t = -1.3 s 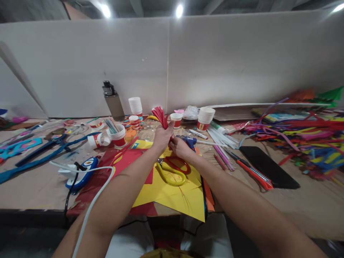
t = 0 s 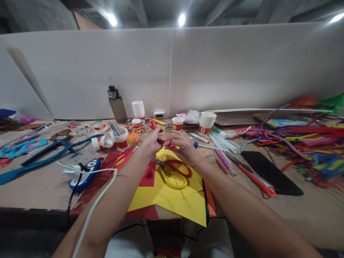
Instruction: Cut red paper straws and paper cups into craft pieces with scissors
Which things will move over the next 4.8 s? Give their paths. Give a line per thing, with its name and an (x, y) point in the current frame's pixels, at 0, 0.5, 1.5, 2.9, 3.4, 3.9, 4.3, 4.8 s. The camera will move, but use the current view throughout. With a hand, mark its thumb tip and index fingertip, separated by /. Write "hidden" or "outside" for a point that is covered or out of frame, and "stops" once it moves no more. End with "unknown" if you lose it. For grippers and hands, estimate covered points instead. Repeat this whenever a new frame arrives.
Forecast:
bundle of red paper strips: (158, 133) (173, 133) (180, 134) (122, 127) (122, 126) (118, 127) stops
right hand: (167, 146)/(164, 147) (172, 138)/(174, 140) (173, 139)/(173, 140) (120, 128)/(120, 128) (120, 131)/(122, 130) (121, 134)/(119, 123) (126, 122)/(125, 110) (169, 146)/(169, 145)

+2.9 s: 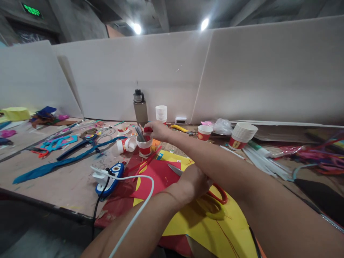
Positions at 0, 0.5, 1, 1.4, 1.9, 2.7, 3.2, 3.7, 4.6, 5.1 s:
red and yellow handled scissors: (207, 191) (207, 191) (207, 191) (207, 191) (207, 191) (219, 168) (229, 165) (242, 164) (258, 179) (268, 176)
right hand: (145, 134)/(145, 134) (145, 137)/(147, 136) (146, 140)/(144, 128) (153, 130)/(153, 116) (203, 162)/(201, 161) (214, 177)/(206, 162) (216, 173)/(209, 153) (227, 160)/(221, 148) (239, 167)/(228, 164) (250, 158)/(237, 158)

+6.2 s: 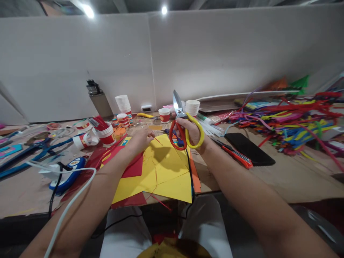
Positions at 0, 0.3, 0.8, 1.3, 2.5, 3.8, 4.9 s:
red and yellow handled scissors: (183, 124) (183, 125) (182, 126) (181, 127) (184, 125) (168, 151) (169, 156)
left hand: (155, 138)/(157, 138) (158, 142)/(159, 144) (153, 140)/(155, 138) (158, 145)/(158, 147) (163, 149)/(161, 144) (143, 127)/(142, 130) (146, 130)/(146, 132)
right hand: (177, 118)/(175, 123) (176, 119)/(175, 123) (176, 119)/(172, 118) (174, 121)/(172, 120) (177, 119)/(174, 118) (168, 152)/(167, 148) (163, 135)/(162, 134)

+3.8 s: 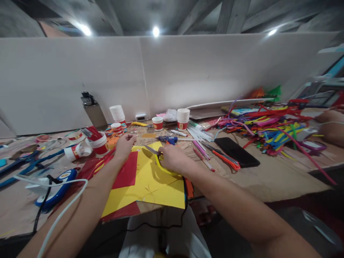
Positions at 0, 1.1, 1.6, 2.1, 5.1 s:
red and yellow handled scissors: (161, 158) (158, 164) stops
left hand: (137, 136)/(136, 138) (139, 139)/(139, 141) (140, 137)/(139, 139) (148, 137)/(148, 137) (119, 120)/(124, 126)
right hand: (161, 159)/(160, 155) (156, 142)/(156, 142) (156, 138)/(154, 139) (154, 141)/(152, 144) (117, 147)/(119, 146)

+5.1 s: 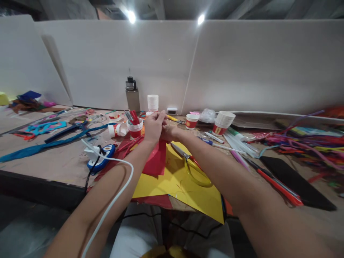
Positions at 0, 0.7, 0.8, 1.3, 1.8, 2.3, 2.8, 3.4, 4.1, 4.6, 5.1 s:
red and yellow handled scissors: (191, 165) (191, 165) (191, 165) (191, 165) (191, 165) (191, 165) (191, 165) (192, 163) (224, 179) (251, 189) (232, 161)
red paper sheet: (154, 159) (180, 157) (180, 147) (189, 140) (196, 133) (191, 145) (172, 121) (169, 107) (175, 117) (176, 124) (169, 112)
left hand: (165, 111)/(166, 118) (179, 141)/(176, 141) (176, 133)/(174, 134) (168, 127)/(162, 133) (155, 143)/(152, 139) (176, 123)/(176, 128) (165, 119)/(164, 119) (164, 117)/(160, 115) (167, 121)/(164, 120) (167, 119)/(164, 120) (157, 114)/(154, 115)
right hand: (153, 136)/(154, 136) (187, 131)/(185, 134) (192, 124)/(189, 126) (196, 133)/(193, 131) (204, 129)/(202, 126) (198, 137)/(195, 135) (202, 134)/(199, 138) (198, 170)/(191, 159) (225, 181)/(213, 169) (249, 186)/(241, 171) (187, 165)/(182, 148)

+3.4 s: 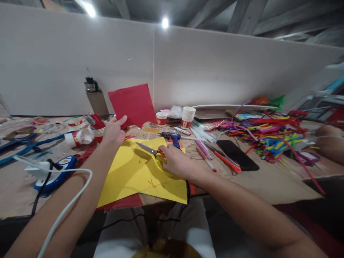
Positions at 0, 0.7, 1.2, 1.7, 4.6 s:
red and yellow handled scissors: (159, 156) (182, 164) (206, 168) (190, 148) (190, 148)
red paper sheet: (133, 106) (141, 115) (144, 122) (135, 112) (134, 122)
left hand: (129, 117)/(125, 115) (133, 120)/(130, 120) (132, 119)/(130, 119) (122, 115)/(119, 115) (124, 124)/(121, 129)
right hand: (166, 162)/(160, 153) (186, 166)/(177, 158) (206, 166)/(201, 155) (153, 159)/(149, 144) unknown

